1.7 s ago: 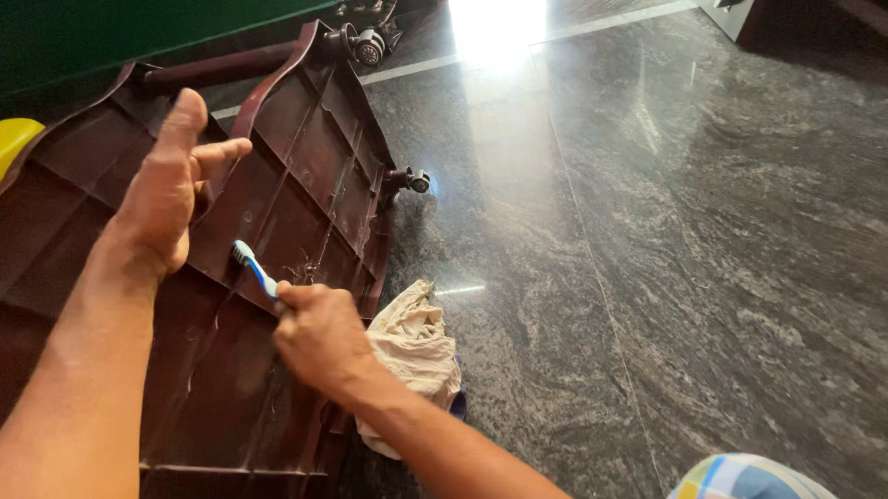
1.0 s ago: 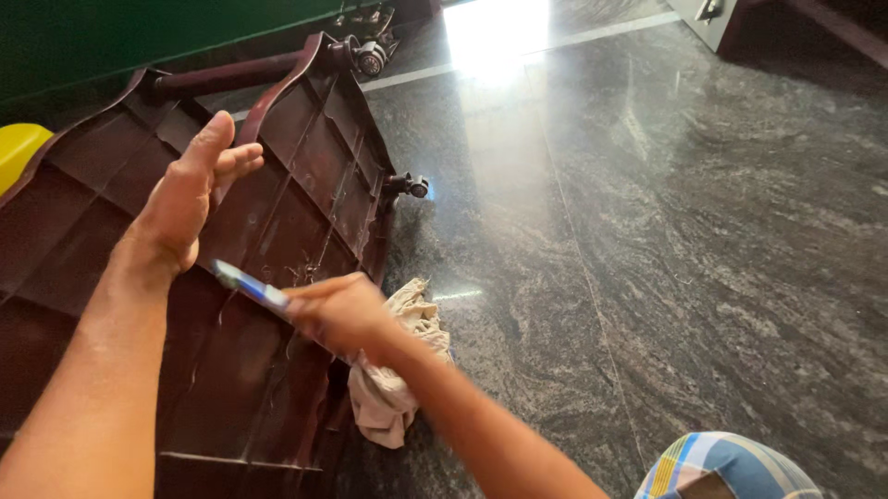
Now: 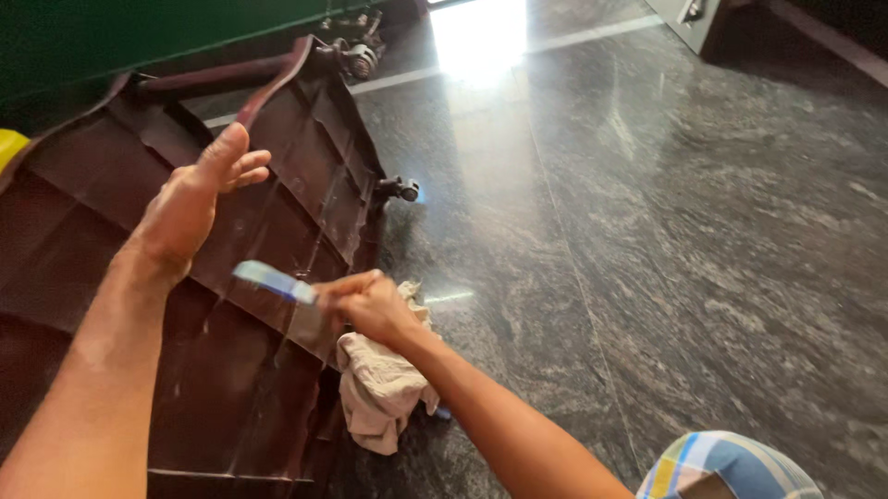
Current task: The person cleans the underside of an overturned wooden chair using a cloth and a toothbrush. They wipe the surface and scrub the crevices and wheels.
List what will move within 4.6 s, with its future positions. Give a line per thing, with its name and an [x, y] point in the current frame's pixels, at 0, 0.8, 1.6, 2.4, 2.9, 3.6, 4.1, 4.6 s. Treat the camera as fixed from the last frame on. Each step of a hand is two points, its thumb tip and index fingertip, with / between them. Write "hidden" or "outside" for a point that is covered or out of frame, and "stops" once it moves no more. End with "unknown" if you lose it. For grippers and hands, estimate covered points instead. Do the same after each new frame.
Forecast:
blue and white toothbrush: [283, 286] [332, 254] [301, 340] [330, 346] [323, 346] [339, 297] [328, 342] [310, 348]
maroon wheeled chair / trolley table: [215, 298] [224, 290] [222, 297] [221, 277] [235, 273] [246, 266] stops
left hand: [230, 134]/[267, 159] [266, 248]/[265, 231] [256, 252]/[269, 233] [258, 238]/[258, 229] [256, 237]/[260, 244] [244, 232]/[253, 231] [257, 232]/[263, 242] [260, 233]/[276, 231]
right hand: [329, 305]/[323, 296] [344, 277]/[332, 259] [322, 371]/[307, 350] [335, 363]/[334, 359] [326, 374]/[319, 364] [341, 323]/[333, 317] [329, 356]/[325, 357] [328, 369]/[316, 362]

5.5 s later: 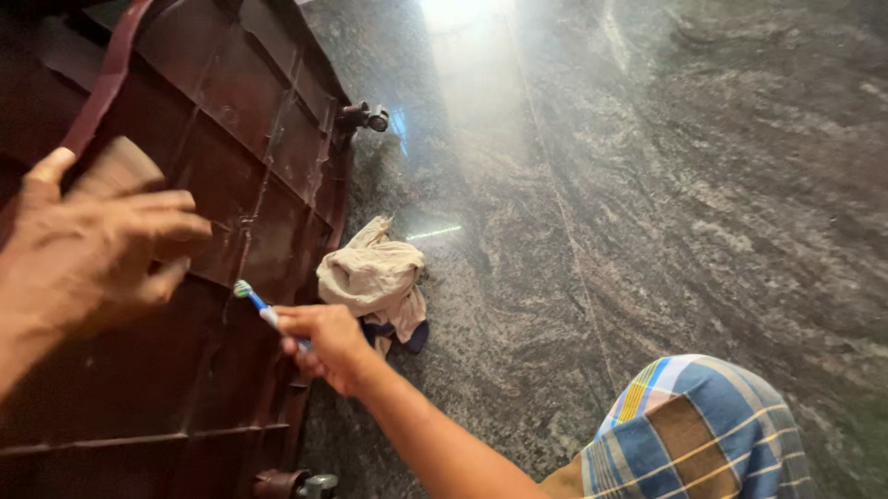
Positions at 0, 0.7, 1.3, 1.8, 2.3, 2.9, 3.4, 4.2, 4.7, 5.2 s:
blue and white toothbrush: [265, 310] [242, 295] [258, 300] [244, 299] [183, 293] [166, 285] [257, 307] [186, 275] [178, 277] [184, 264]
maroon wheeled chair / trolley table: [166, 229] [149, 248] [130, 260] [146, 261] [131, 277] [134, 282] [114, 273] [92, 288] [91, 293] [103, 287]
left hand: [169, 279]/[190, 238] [166, 281]/[205, 255] [107, 271]/[158, 219] [126, 273]/[169, 223] [121, 259]/[151, 212] [57, 222]/[106, 179] [46, 220]/[96, 173] [19, 248]/[70, 176] outside/[69, 170] outside/[73, 167]
right hand: [288, 326]/[272, 315] [249, 317]/[250, 304] [277, 319]/[275, 299] [259, 333]/[257, 313] [207, 331]/[212, 305] [201, 321]/[198, 303] [257, 324]/[256, 304] [221, 285]/[215, 274] [221, 283]/[203, 273] [222, 283]/[196, 276]

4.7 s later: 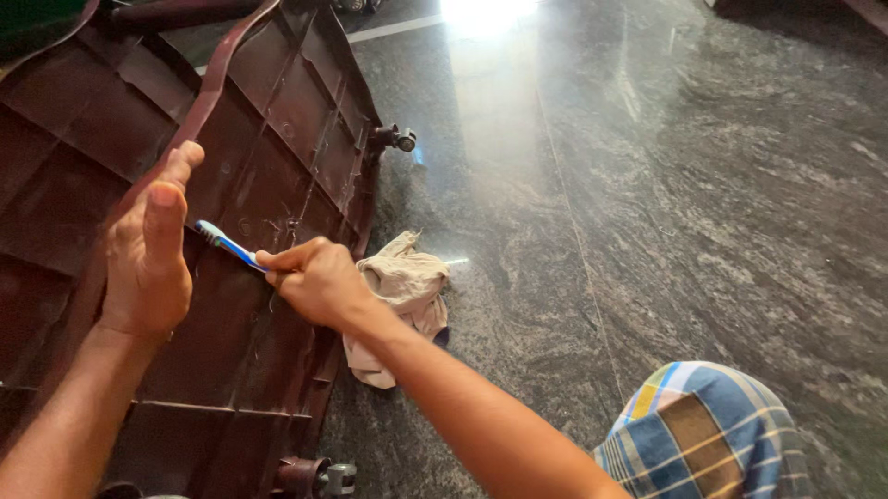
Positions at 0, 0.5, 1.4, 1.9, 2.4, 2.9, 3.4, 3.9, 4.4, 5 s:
blue and white toothbrush: [239, 251] [246, 240] [231, 257] [212, 348] [316, 272] [305, 289] [307, 240] [313, 222] [306, 262] [301, 275]
maroon wheeled chair / trolley table: [194, 243] [205, 238] [182, 260] [167, 265] [179, 266] [194, 246] [199, 236] [206, 221] [210, 229] [199, 230]
left hand: [157, 188]/[187, 147] [157, 182]/[192, 144] [161, 178]/[204, 147] [150, 174]/[222, 157] [273, 239]/[261, 205] [265, 271]/[251, 221] [258, 274]/[246, 221] [245, 274]/[243, 230] [250, 273]/[243, 237] [214, 274]/[225, 234]
right hand: [274, 261]/[259, 251] [275, 260]/[254, 252] [284, 284]/[267, 262] [266, 355]/[247, 348] [340, 297]/[329, 281] [322, 295]/[318, 292] [330, 251]/[323, 250] [334, 239]/[321, 237] [326, 281]/[317, 279] [318, 296]/[314, 278]

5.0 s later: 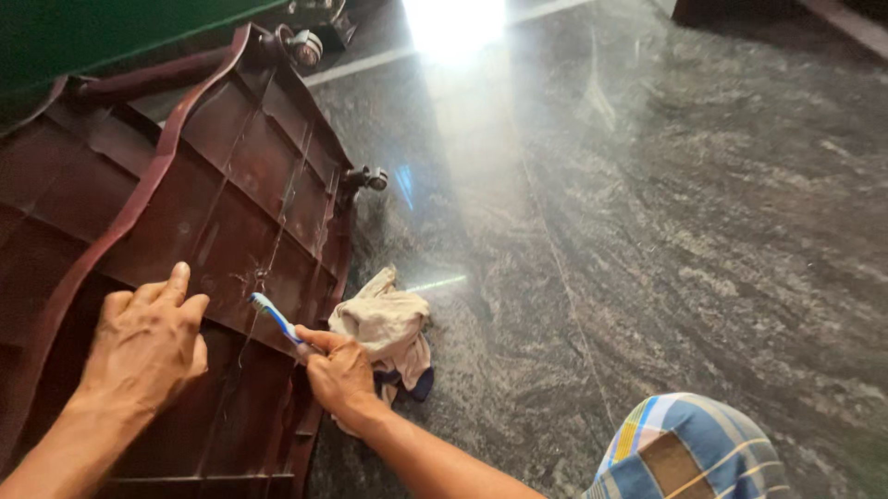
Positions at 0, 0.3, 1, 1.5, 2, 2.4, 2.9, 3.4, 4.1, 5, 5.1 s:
blue and white toothbrush: [283, 324] [240, 317] [252, 351] [281, 316] [283, 248] [258, 285] [294, 208] [290, 190] [310, 184] [288, 203] [242, 250]
maroon wheeled chair / trolley table: [173, 291] [167, 297] [141, 340] [172, 322] [170, 316] [166, 308] [184, 283] [211, 264] [196, 269] [184, 274] [183, 266]
left hand: [192, 333]/[201, 291] [170, 243]/[135, 184] [68, 345]/[59, 311] [221, 261]/[179, 189] [198, 278]/[186, 184] [225, 249]/[200, 154] [204, 212]/[200, 156] [194, 184]/[199, 154] [252, 197]/[210, 153] [144, 153]/[200, 161] [143, 146]/[199, 157]
right hand: [301, 344]/[297, 325] [264, 343]/[261, 324] [284, 384]/[274, 359] [295, 345]/[287, 325] [313, 292]/[298, 258] [292, 314]/[267, 302] [323, 253]/[304, 232] [297, 234]/[284, 215] [321, 236]/[308, 208] [308, 247]/[292, 229] [286, 298]/[257, 270]

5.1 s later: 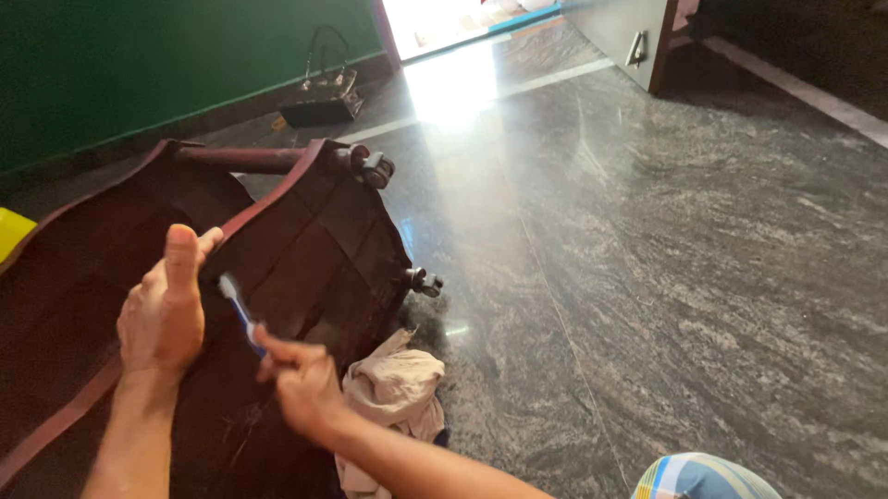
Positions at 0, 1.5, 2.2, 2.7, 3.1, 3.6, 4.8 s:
blue and white toothbrush: [246, 317] [259, 255] [266, 316] [292, 302] [363, 318] [310, 351] [317, 328]
left hand: [171, 229]/[214, 232] [144, 229]/[228, 238] [201, 237]/[217, 227] [237, 310]/[224, 235] [249, 302]/[244, 283] [245, 298]/[246, 297] [236, 311]/[201, 220]
right hand: [287, 365]/[260, 337] [256, 279]/[242, 255] [321, 342]/[291, 313] [329, 321]/[315, 306] [381, 361]/[372, 323] [315, 389]/[301, 373] [359, 333]/[344, 336]

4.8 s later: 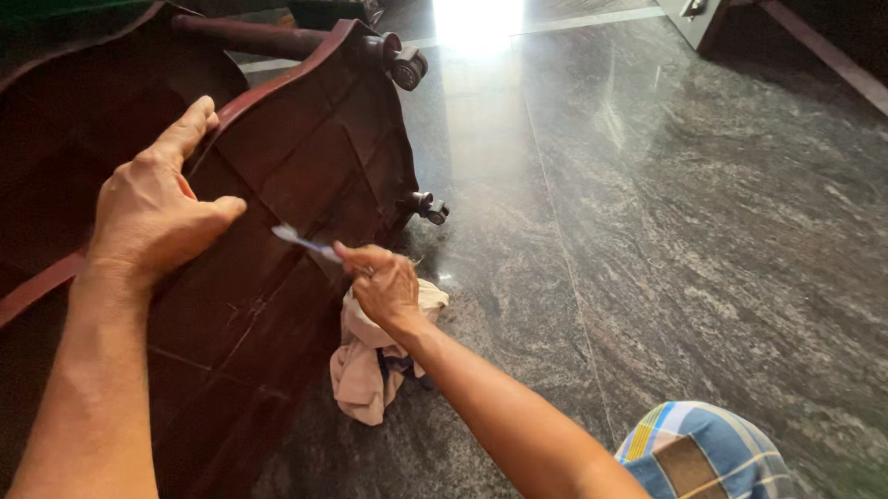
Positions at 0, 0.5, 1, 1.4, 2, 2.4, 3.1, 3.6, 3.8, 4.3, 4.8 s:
blue and white toothbrush: [314, 247] [297, 299] [297, 285] [296, 285] [310, 307] [302, 277] [352, 258] [314, 301] [342, 269] [314, 279] [320, 301]
maroon wheeled chair / trolley table: [194, 243] [189, 252] [194, 241] [198, 233] [226, 214] [231, 214] [217, 228] [240, 237] [251, 223] [256, 223] [259, 217]
left hand: [234, 210]/[202, 105] [259, 206]/[228, 113] [232, 201]/[226, 116] [218, 201]/[215, 128] [209, 228]/[198, 168] [218, 241]/[218, 220] [280, 282]/[298, 249] [283, 293]/[314, 267] [286, 299]/[315, 272] [291, 299]/[302, 291] [293, 295]/[297, 296]
right hand: [355, 258]/[340, 259] [318, 343]/[305, 317] [303, 317]/[304, 293] [314, 319]/[308, 304] [308, 324]/[302, 310] [306, 295]/[297, 284] [351, 278]/[355, 264] [320, 322]/[308, 313] [336, 281]/[340, 266] [323, 312]/[314, 294] [322, 331]/[319, 313]

